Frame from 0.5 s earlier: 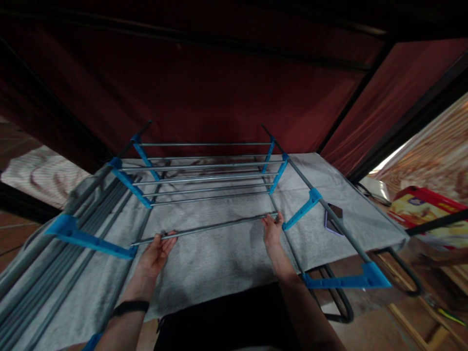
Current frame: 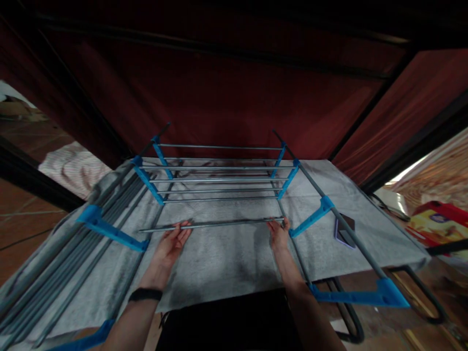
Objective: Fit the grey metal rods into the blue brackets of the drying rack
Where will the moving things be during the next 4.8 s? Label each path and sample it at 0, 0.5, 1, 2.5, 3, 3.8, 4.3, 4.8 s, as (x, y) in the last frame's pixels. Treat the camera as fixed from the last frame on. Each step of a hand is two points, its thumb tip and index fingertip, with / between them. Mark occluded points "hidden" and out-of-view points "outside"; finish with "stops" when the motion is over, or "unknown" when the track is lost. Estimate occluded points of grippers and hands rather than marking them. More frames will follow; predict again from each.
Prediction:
grey metal rod: (217, 223) (215, 214) (177, 162) (219, 224) (218, 224) (217, 226) (220, 226) (222, 227)
left hand: (182, 228)/(179, 226) (204, 211)/(201, 210) (229, 203)/(228, 198) (205, 230)/(209, 229) (201, 228)/(204, 229) (169, 226)/(170, 225) (159, 226)/(160, 227) (167, 225)/(167, 228)
right hand: (274, 221)/(283, 220) (274, 223)/(282, 223) (245, 231)/(247, 225) (281, 209)/(289, 211) (278, 215)/(290, 219) (272, 224)/(283, 225) stops

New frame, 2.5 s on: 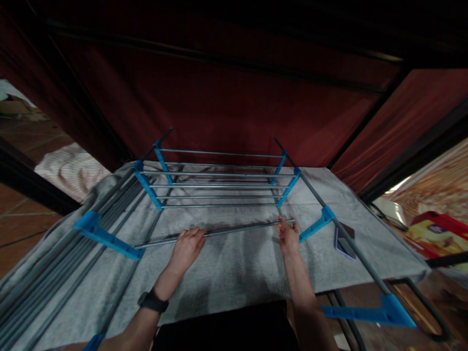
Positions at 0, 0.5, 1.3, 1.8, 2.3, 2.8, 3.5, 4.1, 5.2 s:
left hand: (205, 238)/(208, 237) (200, 236)/(204, 236) (167, 233)/(169, 232) (158, 233)/(158, 234) (165, 232)/(166, 235) (170, 231)/(167, 239) (166, 229)/(167, 236) (170, 232)/(166, 236) (171, 234)/(167, 236)
right hand: (282, 218)/(290, 219) (279, 224)/(290, 227) (273, 233)/(283, 234) (276, 233)/(287, 233) (274, 235)/(285, 233) (277, 236)/(288, 234) (275, 233)/(286, 233) stops

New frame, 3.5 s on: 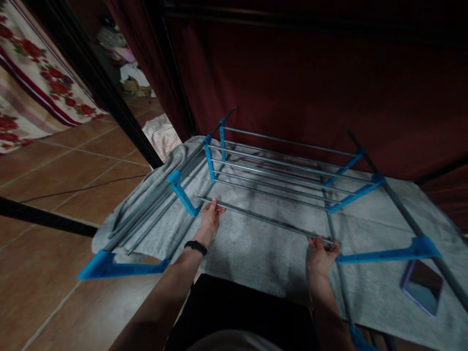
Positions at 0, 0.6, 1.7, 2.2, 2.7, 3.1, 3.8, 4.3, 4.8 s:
left hand: (216, 198)/(216, 204) (218, 201)/(215, 204) (219, 203)/(216, 204) (219, 202)/(217, 204) (217, 203)/(218, 204) (213, 203)/(215, 203) (221, 205)/(216, 206) stops
right hand: (319, 237)/(333, 242) (321, 237)/(332, 240) (320, 238)/(333, 239) (320, 239)/(332, 239) (320, 240)/(336, 243) (324, 239)/(342, 242) (321, 240)/(337, 242) stops

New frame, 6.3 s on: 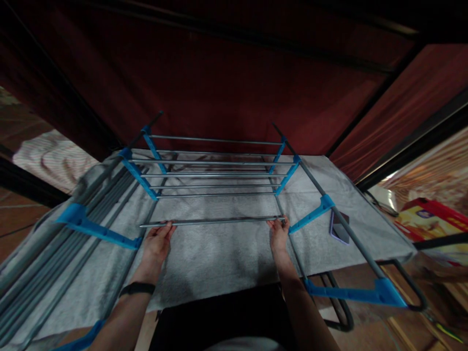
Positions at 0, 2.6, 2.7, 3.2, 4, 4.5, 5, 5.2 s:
grey metal rod: (218, 220) (199, 201) (203, 197) (184, 176) (231, 185) (222, 225) (224, 220) (223, 221)
left hand: (172, 223)/(163, 226) (185, 190)/(187, 189) (190, 190)/(192, 189) (205, 196)/(201, 187) (209, 223)/(207, 221) (211, 233)/(212, 230) (213, 228)/(215, 224) (212, 227)/(213, 224)

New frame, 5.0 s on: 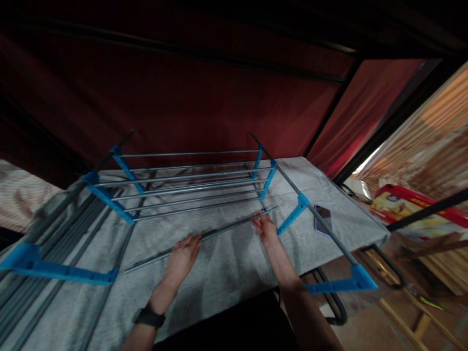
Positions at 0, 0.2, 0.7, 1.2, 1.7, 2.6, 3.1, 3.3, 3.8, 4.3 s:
grey metal rod: (211, 234) (210, 236) (206, 235) (202, 236) (201, 235) (208, 236) (208, 236) (205, 236) (207, 236) (209, 235)
left hand: (199, 244)/(202, 239) (199, 244)/(200, 240) (191, 243)/(194, 240) (188, 243)/(193, 239) (178, 245)/(178, 248) (157, 244)/(156, 244) (162, 244)/(158, 246) (163, 245)/(159, 245) (162, 245)/(158, 246) (148, 246)/(149, 247)
right hand: (258, 212)/(261, 215) (259, 212)/(262, 215) (260, 211)/(265, 216) (257, 216)/(263, 222) (257, 220)/(262, 223) (260, 228)/(263, 226) (260, 228)/(265, 230) (260, 228)/(265, 229) (260, 226)/(264, 228) (266, 223)/(264, 224)

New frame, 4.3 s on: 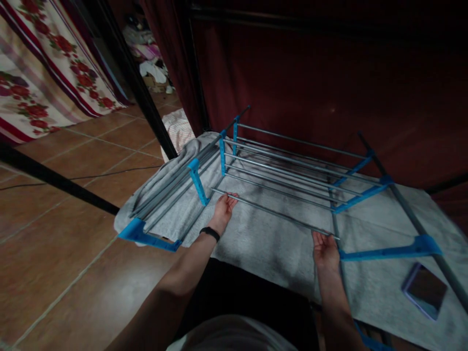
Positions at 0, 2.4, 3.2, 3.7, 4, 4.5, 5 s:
right hand: (330, 235)/(328, 234) (341, 236)/(333, 233) (324, 228)/(328, 236) stops

